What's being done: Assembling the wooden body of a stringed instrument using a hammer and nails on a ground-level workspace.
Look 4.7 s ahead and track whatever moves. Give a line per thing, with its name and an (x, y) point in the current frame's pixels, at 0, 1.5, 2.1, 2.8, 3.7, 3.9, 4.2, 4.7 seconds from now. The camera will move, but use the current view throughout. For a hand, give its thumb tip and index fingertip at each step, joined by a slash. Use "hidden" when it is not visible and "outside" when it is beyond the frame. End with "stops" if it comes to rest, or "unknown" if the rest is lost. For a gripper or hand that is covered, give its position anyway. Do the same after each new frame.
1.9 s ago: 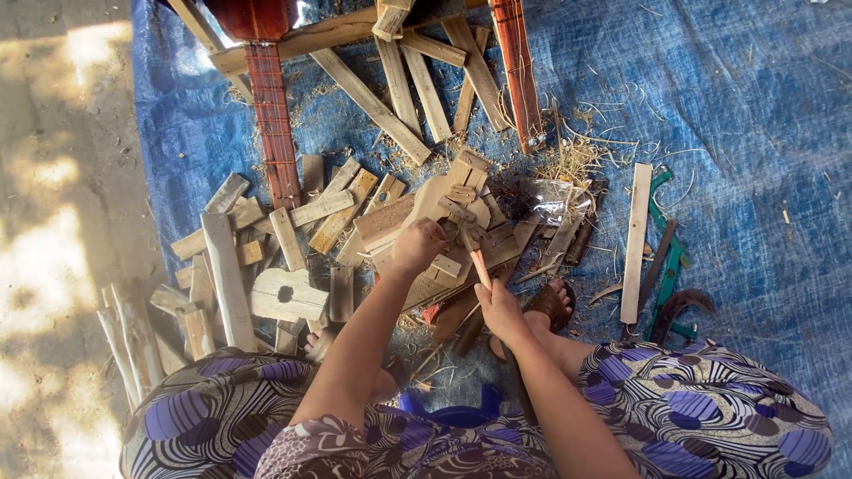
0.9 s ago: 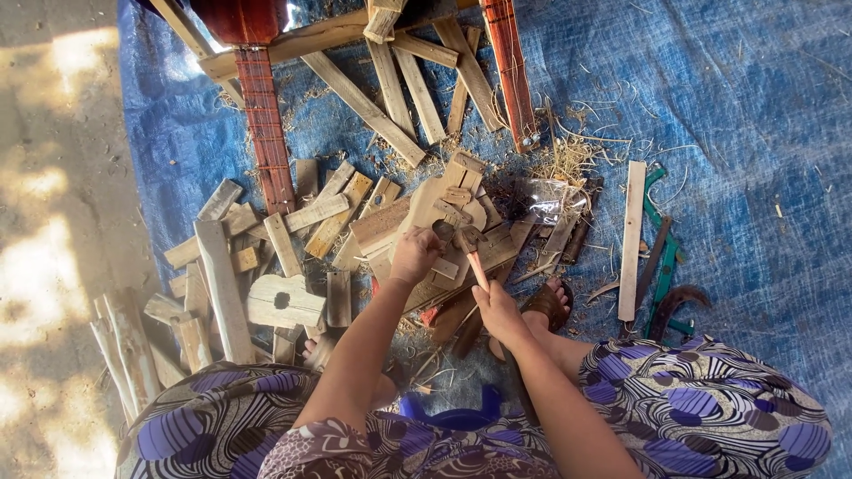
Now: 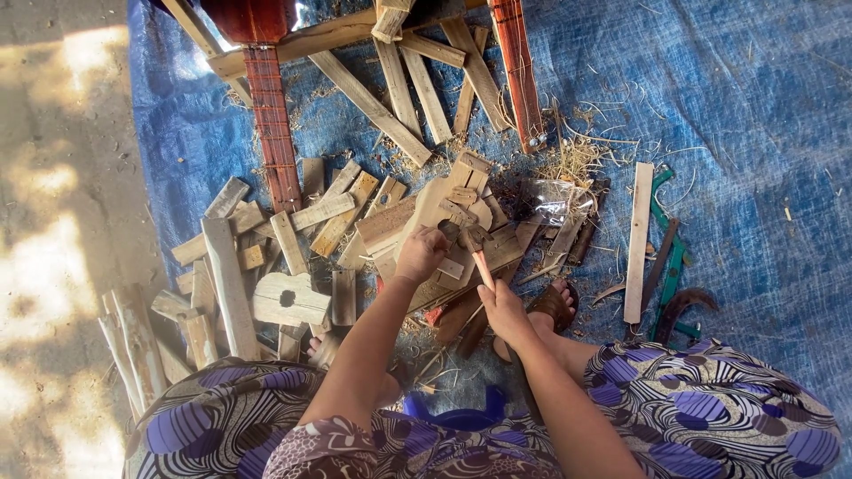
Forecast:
hammer with wooden handle and dark grip: (487, 278) (489, 279) (505, 254) (516, 282) (462, 284) stops
left hand: (445, 254)/(442, 250) (389, 228)/(392, 221) (404, 262)/(378, 278) (418, 252)/(394, 236) (431, 258)/(417, 239) stops
right hand: (479, 286)/(488, 298) (479, 286)/(489, 295) (500, 250)/(501, 262) (510, 288)/(516, 298) (456, 286)/(464, 297) (453, 290)/(461, 302) (453, 288)/(465, 296) (454, 292)/(466, 296)

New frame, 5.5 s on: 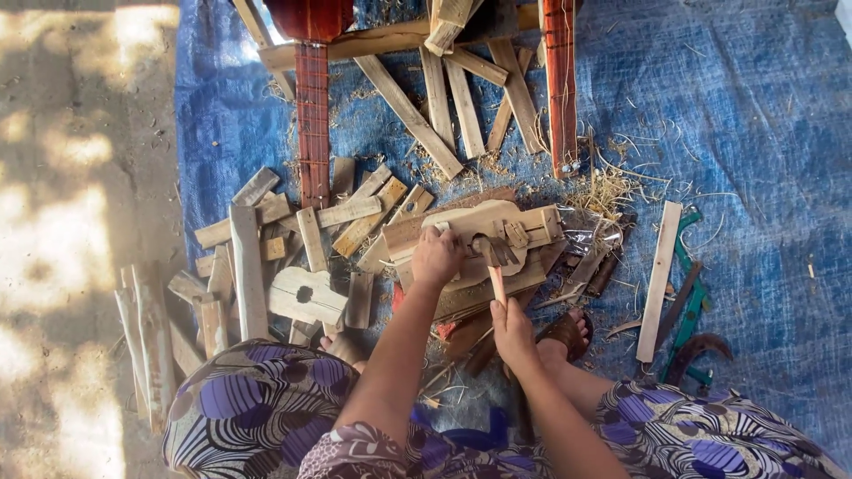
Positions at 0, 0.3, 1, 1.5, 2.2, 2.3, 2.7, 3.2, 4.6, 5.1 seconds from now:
hammer with wooden handle and dark grip: (501, 293) (490, 295) (493, 299) (494, 298) (498, 290) (496, 293) (528, 274) (587, 258) (480, 274) (481, 274)
guitar-shaped wooden body with bridge and neck stub: (482, 242) (481, 239) (484, 249) (486, 243) (479, 244) (480, 243) (479, 247) (485, 236) (470, 258) (469, 258)
left hand: (458, 248)/(454, 240) (458, 247)/(454, 242) (464, 249)/(454, 246) (461, 251)/(455, 242) (460, 249)/(453, 242) (460, 249)/(453, 241) (455, 249)/(448, 242) (438, 243)/(419, 251) (449, 244)/(444, 242) (442, 239)/(442, 241)
right hand: (493, 303)/(498, 314) (489, 303)/(491, 316) (487, 312)/(494, 321) (486, 306)/(493, 317) (492, 296)/(501, 301) (489, 299)/(499, 304) (515, 274)/(522, 283) (583, 244)/(582, 253) (477, 280)/(484, 290) (477, 278)/(484, 287)

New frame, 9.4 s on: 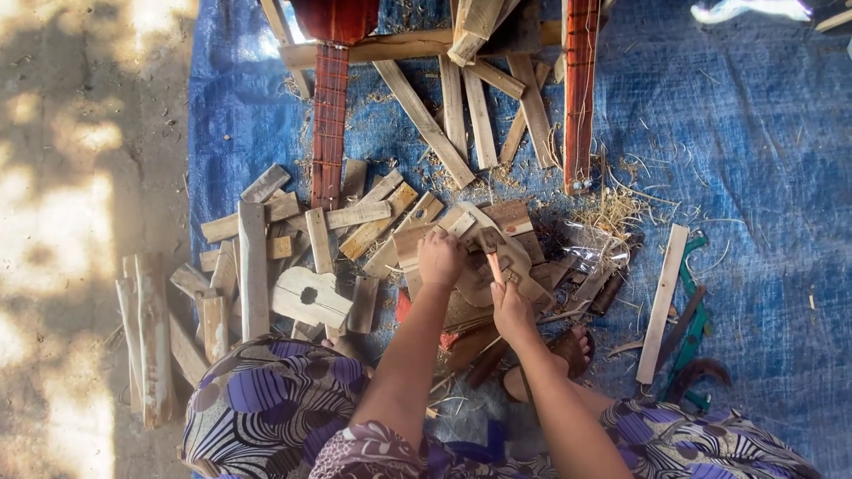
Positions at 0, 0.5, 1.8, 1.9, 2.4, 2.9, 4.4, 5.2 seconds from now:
hammer with wooden handle and dark grip: (499, 281) (496, 281) (498, 284) (498, 283) (594, 277) (549, 232) (536, 195) (552, 244)
right hand: (498, 282)/(501, 294) (493, 286)/(499, 296) (491, 289)/(500, 299) (493, 289)/(501, 298) (599, 286)/(559, 243) (540, 207)/(535, 215) (533, 158)/(527, 188) (526, 237)/(535, 236)

